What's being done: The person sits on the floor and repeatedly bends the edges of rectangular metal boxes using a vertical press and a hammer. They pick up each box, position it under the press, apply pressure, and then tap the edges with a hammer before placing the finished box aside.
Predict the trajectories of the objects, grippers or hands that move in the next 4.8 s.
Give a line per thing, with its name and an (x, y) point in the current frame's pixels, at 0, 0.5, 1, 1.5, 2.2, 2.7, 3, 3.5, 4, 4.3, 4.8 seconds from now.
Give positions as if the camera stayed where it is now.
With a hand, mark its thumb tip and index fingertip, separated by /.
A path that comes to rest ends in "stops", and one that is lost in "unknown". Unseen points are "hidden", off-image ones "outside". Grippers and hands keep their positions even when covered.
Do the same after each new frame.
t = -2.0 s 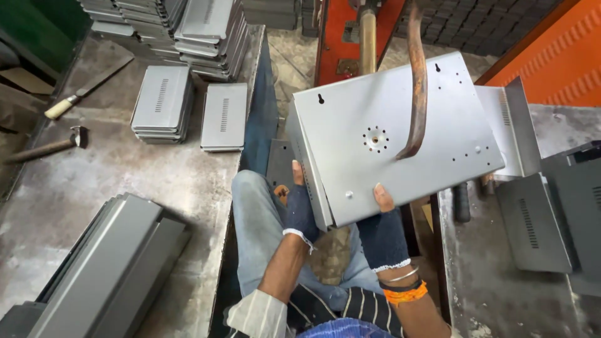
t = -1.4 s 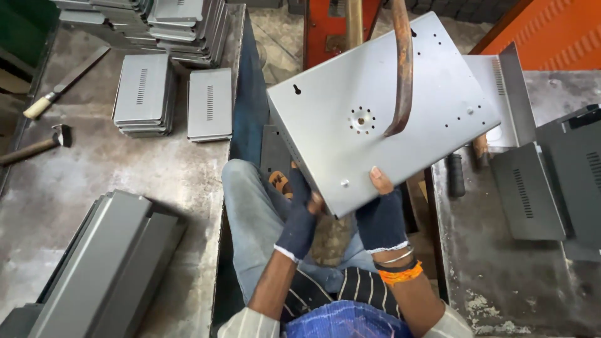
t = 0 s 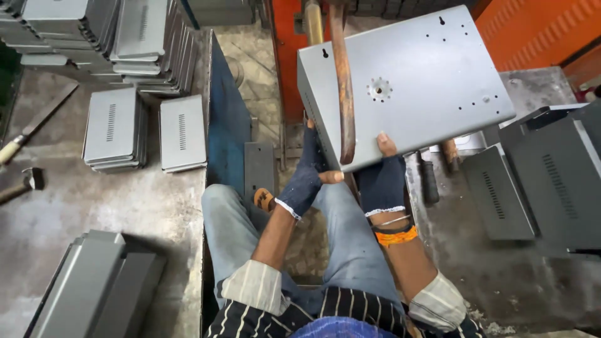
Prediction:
grey sheet-metal box with holes and vents: (402, 86) (396, 102) (379, 126) (383, 97) (378, 98) (382, 92) (383, 90) (381, 90) (391, 93) (384, 89) (372, 96)
left hand: (345, 178)/(311, 117) (331, 188)/(299, 140) (303, 168)/(311, 142) (311, 159)/(318, 143) (310, 156)/(317, 138) (314, 155)/(318, 142) (314, 158)/(317, 146) (323, 167)/(326, 150) (334, 178)/(330, 148) (315, 166)/(302, 139) (293, 170)/(291, 148)
right hand: (382, 139)/(378, 119) (389, 163)/(387, 145) (436, 148)/(440, 109) (439, 129)/(416, 123) (435, 130)/(419, 123) (439, 124)/(417, 117) (441, 123)/(417, 118) (438, 109)/(413, 102) (450, 109)/(419, 95) (445, 112)/(417, 102) (428, 121)/(398, 111)

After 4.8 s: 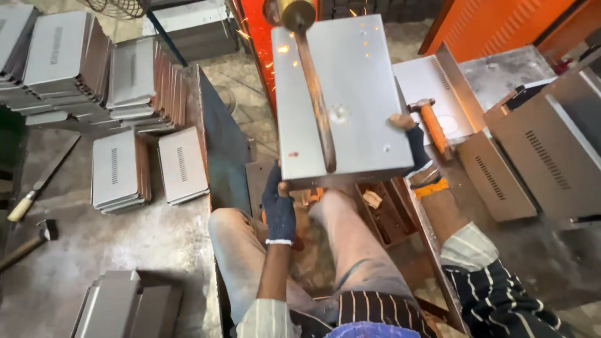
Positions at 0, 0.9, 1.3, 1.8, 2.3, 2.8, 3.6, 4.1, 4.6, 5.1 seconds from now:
grey sheet-metal box with holes and vents: (342, 101) (291, 111) (345, 105) (333, 166) (382, 123) (391, 125) (389, 119) (385, 115) (386, 114) (376, 178)
left hand: (281, 179)/(277, 160) (225, 179)/(240, 178) (289, 167)/(281, 149) (310, 146)/(273, 126) (322, 167)/(297, 124) (328, 176)/(310, 137) (323, 166)/(302, 125) (322, 152)/(303, 119) (280, 148)/(307, 125) (250, 183)/(272, 166)
right hand: (396, 116)/(370, 110) (343, 134)/(328, 130) (388, 144)/(369, 136) (357, 122)/(363, 100) (337, 117)/(358, 127) (345, 122)/(365, 131) (343, 122)/(364, 130) (335, 107)/(351, 113) (338, 114)/(350, 116) (352, 145)/(358, 148)

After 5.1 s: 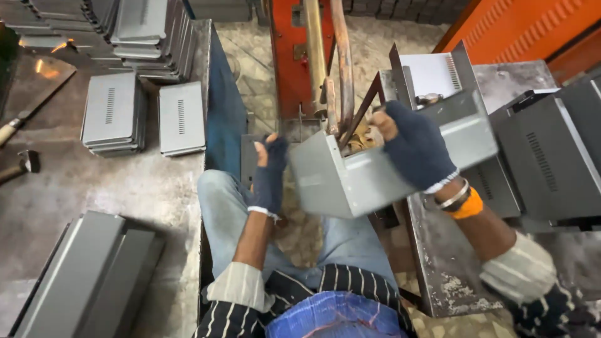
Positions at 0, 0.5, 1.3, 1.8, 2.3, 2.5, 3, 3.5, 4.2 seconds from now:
grey sheet-metal box with holes and vents: (390, 158) (352, 185) (371, 189) (375, 181) (383, 173) (382, 166) (382, 156) stops
ball-peen hammer with light wooden handle: (430, 105) (430, 105) (450, 123) (459, 116) (439, 249) (416, 288) (399, 251) (414, 249) (417, 232)
left hand: (259, 147)/(283, 136) (274, 158)/(286, 154) (314, 160)/(309, 184) (315, 166)/(312, 184) (319, 168)/(323, 183) (319, 167)/(325, 181) (322, 170)/(328, 183) stops
right hand: (373, 120)/(377, 126) (439, 153)/(400, 147) (434, 149)/(454, 141) (441, 150)/(443, 146) (410, 244)/(425, 218) (385, 277)/(395, 270) (375, 254)/(388, 228) (379, 251)/(410, 226) (400, 234)/(423, 215)

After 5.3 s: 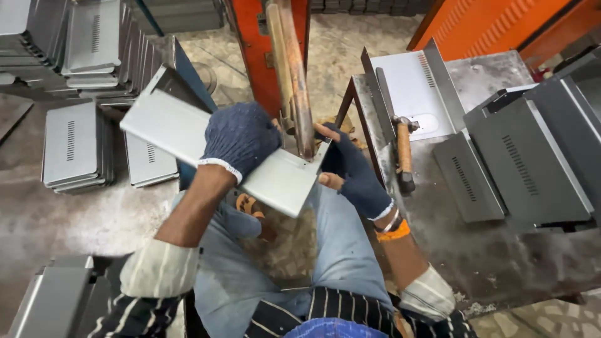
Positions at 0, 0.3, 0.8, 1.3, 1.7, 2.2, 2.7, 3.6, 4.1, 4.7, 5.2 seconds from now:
grey sheet-metal box with holes and vents: (225, 144) (216, 134) (218, 129) (221, 128) (223, 128) (223, 130) (222, 128) (225, 128) (234, 124) (235, 125) (235, 134)
left hand: (275, 125)/(260, 131) (274, 117)/(260, 122) (273, 119)/(267, 119) (276, 115)/(267, 116) (276, 114)/(265, 118) (278, 118)/(266, 120) (277, 112)/(267, 117) (280, 117)/(272, 118) (283, 109)/(273, 110) (285, 106)/(278, 108) (285, 122)/(275, 126)
right hand: (317, 180)/(320, 127) (309, 173)/(315, 124) (306, 171)/(316, 128) (314, 170)/(317, 129) (315, 166)/(320, 126) (313, 165)/(318, 128) (312, 168)/(319, 128) (314, 165)/(320, 127) (332, 130)/(324, 118) (338, 131)/(330, 123) (341, 140)/(333, 127)

